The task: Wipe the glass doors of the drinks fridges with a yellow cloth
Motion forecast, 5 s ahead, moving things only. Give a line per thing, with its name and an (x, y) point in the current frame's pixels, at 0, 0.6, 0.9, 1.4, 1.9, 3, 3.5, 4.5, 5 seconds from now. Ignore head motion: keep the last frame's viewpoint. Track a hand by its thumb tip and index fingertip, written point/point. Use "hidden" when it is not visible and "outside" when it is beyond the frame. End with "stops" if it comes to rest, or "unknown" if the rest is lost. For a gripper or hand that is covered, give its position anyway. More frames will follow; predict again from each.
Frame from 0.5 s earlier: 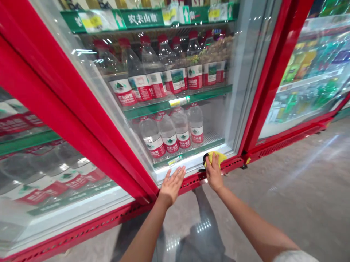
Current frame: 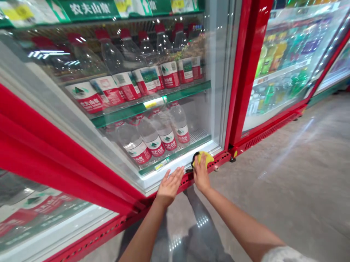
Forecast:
yellow cloth with black trim: (203, 159) (213, 149) (214, 150) (224, 142) (214, 153) (184, 181) (175, 185) (160, 199) (138, 183)
left hand: (176, 183)/(185, 172) (183, 177)/(191, 165) (185, 175)/(193, 163) (186, 172)/(195, 162) (179, 179)/(188, 168) (134, 223)/(145, 205) (130, 227)/(140, 209) (120, 226)/(128, 205) (102, 229)/(100, 209)
right hand: (198, 169)/(196, 157) (205, 157)/(208, 145) (209, 153)/(214, 142) (217, 146)/(224, 137) (205, 156)/(214, 147) (177, 195)/(166, 197) (171, 200)/(162, 204) (154, 215)/(147, 216) (130, 202)/(119, 204)

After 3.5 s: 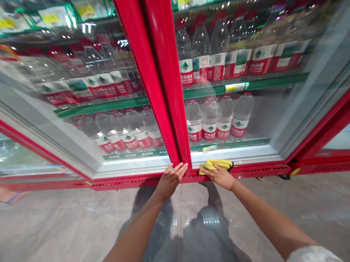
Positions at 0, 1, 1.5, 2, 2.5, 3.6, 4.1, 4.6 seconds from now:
yellow cloth with black trim: (217, 166) (201, 171) (198, 148) (193, 107) (185, 61) outside outside hidden
left hand: (179, 178)/(188, 169) (176, 173)/(185, 161) (168, 168)/(172, 154) (182, 161)/(186, 149) (183, 145)/(184, 131) (166, 73)/(154, 27) (156, 49)/outside outside
right hand: (211, 176)/(201, 176) (194, 180)/(188, 178) (189, 159)/(181, 157) (184, 126)/(171, 119) (176, 92)/(158, 81) outside outside unknown

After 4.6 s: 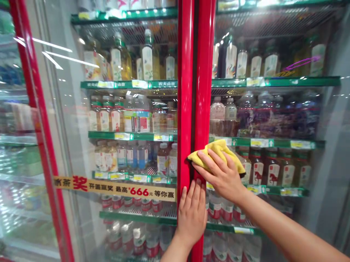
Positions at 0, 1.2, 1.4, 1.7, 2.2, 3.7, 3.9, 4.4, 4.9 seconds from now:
yellow cloth with black trim: (217, 156) (216, 24) (217, 4) (216, 4) outside (232, 59) (231, 99) (235, 66) (225, 65)
left hand: (204, 203)/(204, 186) (200, 88)/(201, 75) (198, 81)/(199, 66) (194, 77)/(196, 62) (191, 78)/(199, 64) (191, 101)/(199, 69) (191, 115)/(200, 83) (227, 88)/(227, 52) (226, 86)/(228, 52)
right hand: (205, 172)/(193, 166) (199, 44)/(186, 40) (201, 27)/(187, 20) (203, 22)/(187, 18) (207, 19)/(190, 15) (219, 71)/(207, 57) (218, 108)/(204, 99) (234, 63)/(239, 51) (269, 18)/(229, 58)

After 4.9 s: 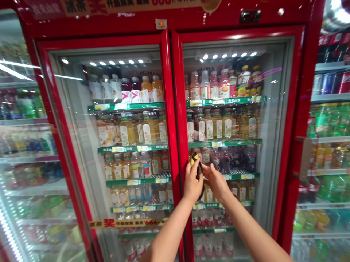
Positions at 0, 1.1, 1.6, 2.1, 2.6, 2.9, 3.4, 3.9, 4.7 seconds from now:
yellow cloth with black trim: (197, 171) (172, 194) (167, 200) (185, 204) (232, 234) hidden hidden hidden hidden
red-framed glass fridge door: (234, 173) (232, 174) (230, 177) (239, 192) outside hidden hidden outside (347, 217)
left hand: (199, 175)/(199, 158) (176, 193)/(177, 187) (169, 198)/(172, 192) (189, 207)/(192, 197) outside/(219, 202) unknown
right hand: (211, 163)/(199, 165) (183, 150)/(186, 158) (185, 155)/(189, 163) (202, 178)/(205, 183) outside unknown

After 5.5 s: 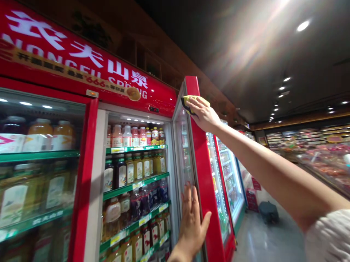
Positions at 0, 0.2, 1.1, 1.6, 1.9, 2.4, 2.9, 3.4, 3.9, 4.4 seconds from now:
yellow cloth with black trim: (194, 103) (200, 142) (214, 170) (222, 186) (225, 218) (230, 213) (229, 147) (236, 131) (246, 130) (236, 115)
red-framed glass fridge door: (197, 207) (195, 217) (200, 228) (198, 227) (198, 223) (198, 219) (202, 206) (204, 185) (202, 169) (199, 160)
left hand: (202, 210)/(195, 189) (204, 214)/(196, 192) (210, 229)/(203, 197) (206, 249)/(217, 222) (203, 248)/(215, 220) (209, 244)/(220, 213) (220, 225)/(231, 207) (226, 188)/(234, 181) (222, 162)/(221, 150) (224, 160)/(223, 150)
right hand: (193, 117)/(186, 105) (202, 153)/(190, 140) (219, 191)/(205, 173) (227, 212)/(213, 190) (232, 239)/(216, 216) (235, 229)/(223, 207) (233, 153)/(222, 136) (238, 135)/(229, 123) (246, 132)/(239, 122) (234, 114)/(232, 107)

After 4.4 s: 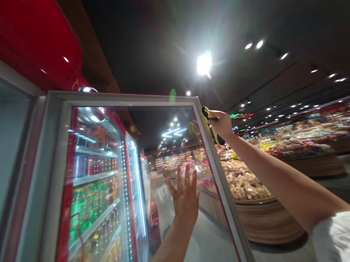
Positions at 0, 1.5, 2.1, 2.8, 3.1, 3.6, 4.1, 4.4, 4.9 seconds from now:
yellow cloth with black trim: (211, 120) (189, 137) (182, 129) (168, 128) (172, 129) (162, 131) (138, 130) (112, 127) (109, 127)
red-framed glass fridge door: (139, 215) (138, 211) (141, 208) (144, 210) (145, 212) (149, 220) (153, 214) (153, 213) (151, 212)
left hand: (196, 189)/(196, 170) (178, 183)/(180, 167) (180, 184)/(178, 169) (138, 156)/(136, 141) (137, 155)/(133, 141) (120, 170)/(119, 153) (118, 177)/(116, 158) stops
right hand: (210, 119)/(206, 112) (185, 136)/(182, 130) (179, 133)/(174, 125) (156, 127)/(155, 121) (161, 129)/(159, 123) (147, 128)/(144, 123) (118, 131)/(114, 127) (89, 134)/(79, 131) (83, 134)/(71, 131)

